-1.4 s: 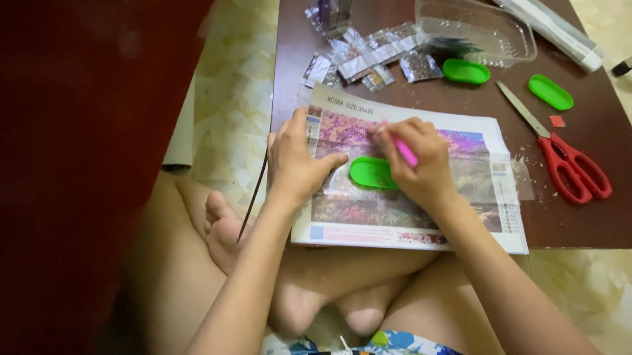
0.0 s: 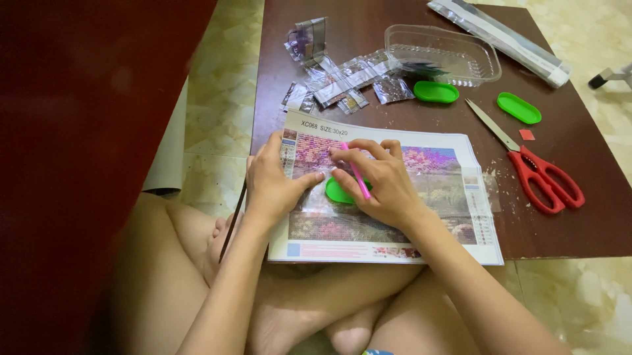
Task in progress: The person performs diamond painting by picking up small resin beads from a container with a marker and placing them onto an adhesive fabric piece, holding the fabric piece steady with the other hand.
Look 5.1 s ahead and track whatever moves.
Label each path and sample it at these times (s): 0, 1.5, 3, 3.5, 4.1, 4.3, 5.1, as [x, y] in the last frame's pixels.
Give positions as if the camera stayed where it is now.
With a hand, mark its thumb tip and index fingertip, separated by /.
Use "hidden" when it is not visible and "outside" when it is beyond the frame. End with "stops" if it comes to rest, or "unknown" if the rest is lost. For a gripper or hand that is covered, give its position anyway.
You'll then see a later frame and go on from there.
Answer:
pink applicator pen: [355, 172] [347, 172] [348, 168] [354, 167] [357, 165] [352, 169] [397, 166]
right hand: [333, 170]/[330, 157] [329, 180]/[321, 163] [327, 180]/[318, 159] [329, 172]/[328, 154] [331, 167]/[334, 150] [324, 179]/[326, 159] [370, 158]/[360, 156]

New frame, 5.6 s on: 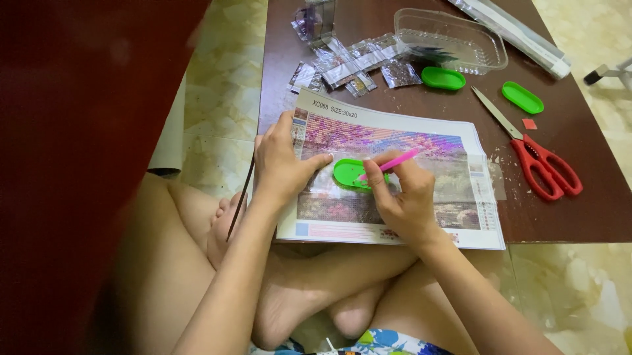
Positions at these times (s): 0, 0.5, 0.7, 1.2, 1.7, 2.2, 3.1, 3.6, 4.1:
pink applicator pen: [389, 165] [402, 153] [403, 127] [387, 122] [382, 123] [381, 125] [400, 138] [414, 172] [406, 176]
right hand: [365, 161]/[366, 168] [379, 147]/[377, 160] [381, 120]/[375, 134] [364, 119]/[363, 128] [359, 119]/[359, 128] [358, 121]/[358, 132] [380, 134]/[374, 139] [390, 168]/[389, 171] [385, 172]/[384, 177]

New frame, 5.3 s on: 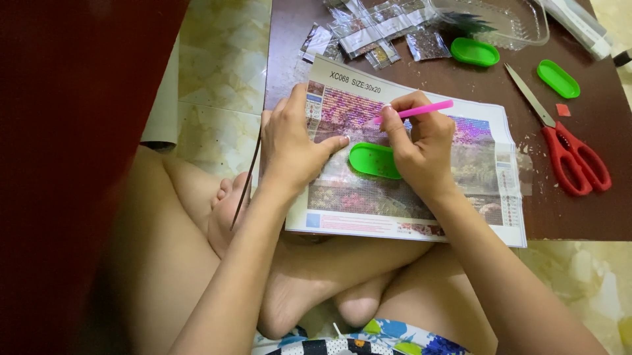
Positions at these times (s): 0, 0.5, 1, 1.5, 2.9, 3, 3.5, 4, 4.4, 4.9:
pink applicator pen: [411, 112] [406, 114] [408, 113] [412, 114] [450, 169] [435, 172] [427, 169] stops
printed diamond painting canvas: [405, 159] [404, 160] [404, 160] [404, 161] [413, 163] [414, 162] [420, 162] stops
left hand: [343, 146]/[317, 102] [342, 145]/[315, 101] [340, 146]/[314, 98] [341, 146]/[315, 97] [341, 128]/[304, 73] [339, 123]/[308, 73] [385, 138]/[382, 95] [390, 144]/[380, 94] stops
right hand: [386, 108]/[383, 116] [380, 109]/[379, 119] [382, 109]/[380, 119] [386, 106]/[382, 116] [397, 170]/[418, 132] [389, 187]/[409, 138] [388, 184]/[406, 146] [389, 184]/[406, 148] [391, 183]/[405, 149] [391, 178]/[405, 146]

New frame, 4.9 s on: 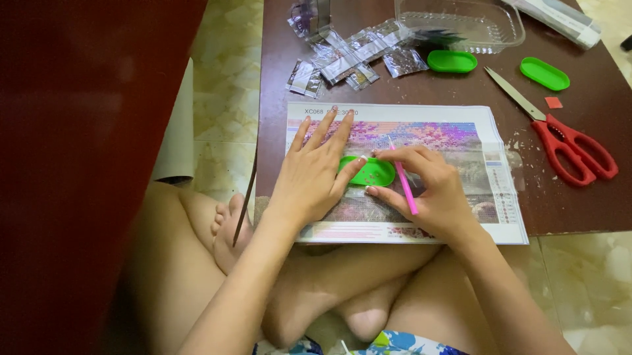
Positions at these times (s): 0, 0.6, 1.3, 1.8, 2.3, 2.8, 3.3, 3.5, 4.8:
left hand: [363, 160]/[349, 114] [363, 157]/[352, 108] [363, 159]/[357, 115] [363, 164]/[352, 127] [364, 160]/[343, 122] [363, 161]/[347, 122] [365, 159]/[343, 118] [365, 159]/[346, 120] [296, 141]/[272, 127]

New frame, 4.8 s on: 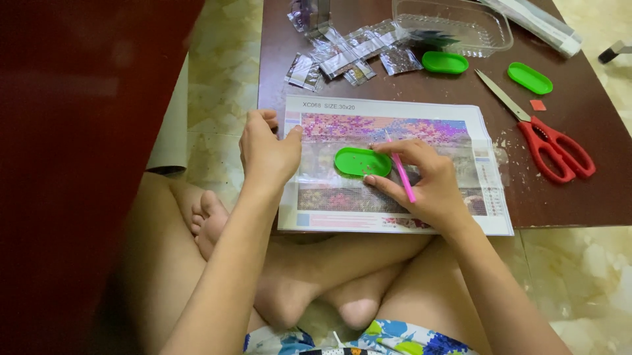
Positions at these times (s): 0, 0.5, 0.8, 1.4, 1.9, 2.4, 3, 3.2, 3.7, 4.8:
pink applicator pen: [401, 172] [403, 171] [403, 171] [409, 164] [401, 168] [403, 150] [402, 140] [400, 140] [382, 129] [336, 129]
green oval bead tray: [362, 162] [364, 161] [364, 160] [367, 152] [358, 157] [345, 161] stops
left hand: [297, 131]/[274, 117] [314, 133]/[284, 111] [318, 145]/[310, 120] [306, 135]/[302, 114] [306, 137]/[300, 117] [307, 137]/[301, 118] [306, 137]/[301, 118] [307, 138]/[301, 118] [307, 136]/[289, 102] [307, 140]/[286, 102]
right hand: [369, 180]/[378, 150] [370, 179]/[379, 147] [371, 178]/[378, 148] [376, 168]/[381, 140] [369, 173]/[374, 144] [375, 133]/[369, 111] [374, 132]/[371, 147] [373, 133]/[370, 146] [349, 118]/[346, 122] [313, 118]/[313, 126]

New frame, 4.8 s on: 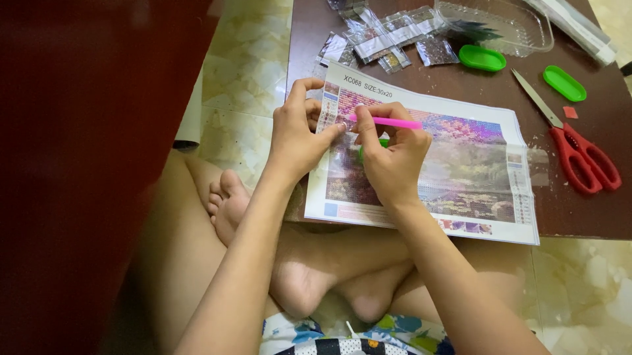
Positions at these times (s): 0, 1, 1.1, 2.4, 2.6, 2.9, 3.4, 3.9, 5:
pink applicator pen: [383, 121] [383, 122] [383, 122] [434, 144] [432, 144] [432, 140] [433, 131] [425, 131] [387, 119]
right hand: [359, 106]/[357, 115] [358, 106]/[356, 117] [359, 106]/[357, 117] [411, 129]/[405, 146] [410, 130]/[405, 146] [411, 129]/[405, 147] [412, 118]/[405, 137] [405, 119]/[400, 139] [359, 107]/[358, 116]

